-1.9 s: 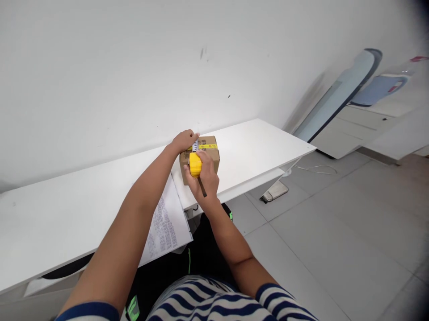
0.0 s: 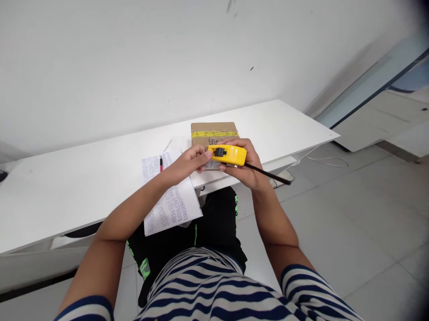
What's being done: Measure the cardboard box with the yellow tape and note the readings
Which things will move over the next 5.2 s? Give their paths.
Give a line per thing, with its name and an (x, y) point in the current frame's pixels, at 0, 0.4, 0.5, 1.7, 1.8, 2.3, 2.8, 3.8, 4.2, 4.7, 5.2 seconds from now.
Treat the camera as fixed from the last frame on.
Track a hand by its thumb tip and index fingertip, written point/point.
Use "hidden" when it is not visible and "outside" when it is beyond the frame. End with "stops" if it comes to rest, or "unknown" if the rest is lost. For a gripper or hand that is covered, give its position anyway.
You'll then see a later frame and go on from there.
yellow tape measure: (229, 155) (253, 123) (256, 123) (215, 157) (196, 151) (155, 161) (149, 158) (151, 158) stops
red and black pen: (161, 165) (161, 165) (161, 165) (161, 165) (161, 165) (161, 165) (147, 180) (172, 162) stops
left hand: (217, 151)/(205, 160) (192, 123)/(187, 134) (193, 129)/(185, 140) (182, 145)/(174, 161) (176, 143)/(170, 161) (151, 148)/(160, 153) (141, 150)/(151, 153) (145, 148)/(150, 151) (147, 148)/(152, 150) stops
right hand: (216, 168)/(226, 148) (244, 136)/(255, 119) (251, 131)/(259, 115) (216, 169)/(216, 148) (197, 164)/(195, 144) (167, 161)/(153, 147) (169, 170)/(166, 169) (173, 161)/(182, 167) stops

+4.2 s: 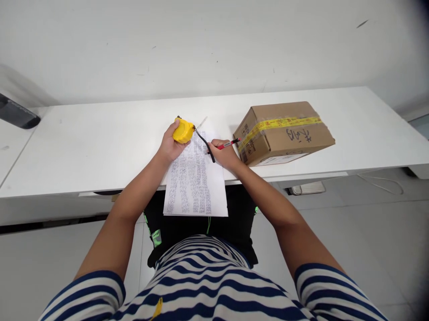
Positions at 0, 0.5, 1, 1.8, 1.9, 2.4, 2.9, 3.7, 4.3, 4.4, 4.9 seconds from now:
yellow tape measure: (184, 131) (184, 131) (184, 131) (186, 131) (186, 131) (185, 131) (178, 123) (229, 109) (333, 140) (343, 128) (369, 111)
cardboard box with yellow tape: (284, 134) (284, 134) (284, 134) (284, 134) (284, 134) (284, 134) (284, 134) (267, 134) (303, 143) stops
red and black pen: (225, 145) (224, 145) (225, 145) (226, 146) (225, 145) (226, 146) (208, 154) (243, 195) stops
left hand: (179, 117)/(184, 121) (179, 117)/(184, 121) (180, 117)/(185, 122) (182, 116)/(185, 123) (182, 116)/(185, 123) (181, 117)/(185, 123) (174, 109)/(176, 118) (227, 78)/(225, 89) (295, 105)/(284, 113) (295, 110)/(276, 118) (238, 105)/(220, 118)
right hand: (205, 143)/(217, 151) (205, 142)/(215, 151) (207, 143)/(217, 151) (208, 144)/(220, 150) (209, 143)/(221, 150) (209, 142)/(222, 150) (206, 146)/(197, 133) (288, 139)/(305, 128) (316, 171)/(339, 124) (352, 156)/(347, 113) (385, 99)/(369, 98)

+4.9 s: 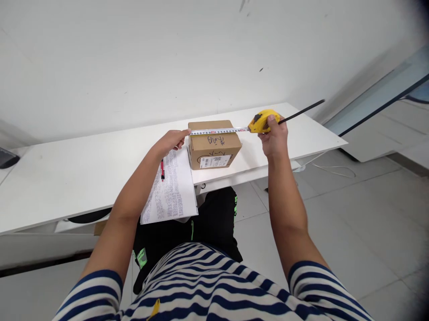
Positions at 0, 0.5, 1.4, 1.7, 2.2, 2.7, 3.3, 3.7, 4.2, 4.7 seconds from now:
yellow tape measure: (265, 121) (249, 121) (223, 147) (219, 150) (238, 158) (263, 158) (247, 146) (230, 148) (234, 130) (262, 116)
cardboard box with yellow tape: (214, 145) (214, 145) (214, 145) (214, 145) (211, 149) (208, 135) (210, 140) stops
left hand: (189, 127)/(180, 138) (194, 129)/(186, 140) (215, 119)/(205, 124) (210, 110)/(204, 119) (233, 137)/(224, 133) (207, 146)/(205, 130) (199, 163)/(189, 141) (196, 144)/(197, 140) (207, 129)/(198, 144) (192, 122)/(182, 134)
right hand: (271, 113)/(270, 113) (254, 118)/(254, 114) (210, 148)/(225, 134) (207, 155)/(222, 135) (222, 162)/(241, 147) (253, 157)/(263, 152) (241, 147)/(246, 140) (221, 160)/(231, 142) (228, 146)/(240, 124) (258, 122)/(268, 103)

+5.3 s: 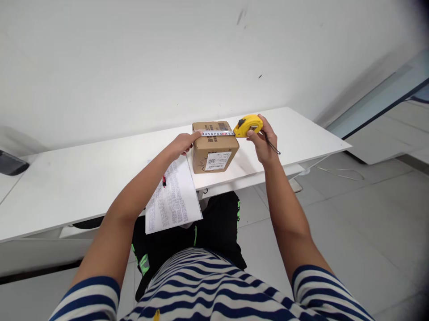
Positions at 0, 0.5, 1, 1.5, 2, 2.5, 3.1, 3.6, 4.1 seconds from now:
yellow tape measure: (249, 126) (249, 126) (250, 126) (249, 125) (171, 156) (151, 150) (158, 152) stops
red and black pen: (164, 180) (164, 180) (164, 180) (164, 180) (164, 180) (165, 177) (179, 168) (190, 167) (190, 165)
left hand: (202, 131)/(194, 144) (202, 132)/(196, 143) (202, 131)/(196, 143) (201, 132)/(189, 143) (159, 135)/(176, 148) (149, 144)/(145, 146) (163, 150)/(153, 147) (166, 152)/(155, 149) (169, 154)/(157, 150)
right hand: (247, 133)/(255, 115) (248, 134)/(255, 116) (249, 134)/(256, 116) (251, 133)/(259, 113) (176, 161)/(166, 149) (159, 171)/(162, 159) (177, 162)/(176, 160) (175, 171)/(176, 171) (177, 173)/(180, 176)

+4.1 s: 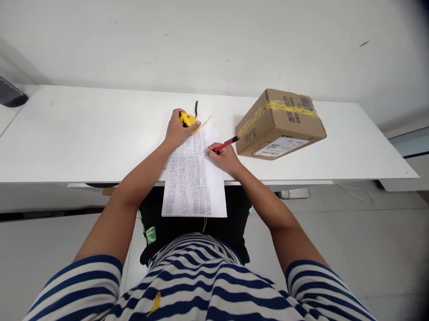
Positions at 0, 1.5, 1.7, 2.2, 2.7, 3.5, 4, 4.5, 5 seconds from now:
yellow tape measure: (189, 121) (189, 121) (190, 121) (191, 123) (190, 123) (203, 135) (213, 135) stops
red and black pen: (223, 146) (223, 145) (223, 146) (223, 145) (225, 145) (198, 153) (174, 160) stops
left hand: (199, 124)/(185, 115) (200, 123)/(185, 115) (201, 122)/(185, 115) (197, 117)/(186, 115) (193, 111)/(184, 115) (204, 134)/(202, 116) (209, 136)/(210, 125) (211, 136)/(213, 132) (212, 138)/(214, 134)
right hand: (206, 152)/(207, 155) (207, 151)/(210, 155) (208, 152)/(211, 156) (209, 151)/(212, 156) (208, 150)/(211, 155) (201, 145)/(201, 123) unknown

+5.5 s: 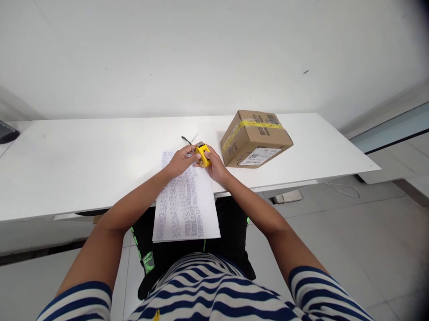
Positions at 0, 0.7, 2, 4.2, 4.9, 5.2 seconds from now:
yellow tape measure: (203, 155) (200, 154) (333, 122) (257, 157) (240, 136) (242, 138)
left hand: (202, 156)/(202, 148) (192, 144)/(192, 146) (249, 90)/(236, 99) unknown
right hand: (203, 150)/(197, 144) (194, 164)/(200, 146) (316, 119)/(339, 111) (237, 158)/(280, 148) (239, 139)/(272, 117) (240, 139)/(275, 119)

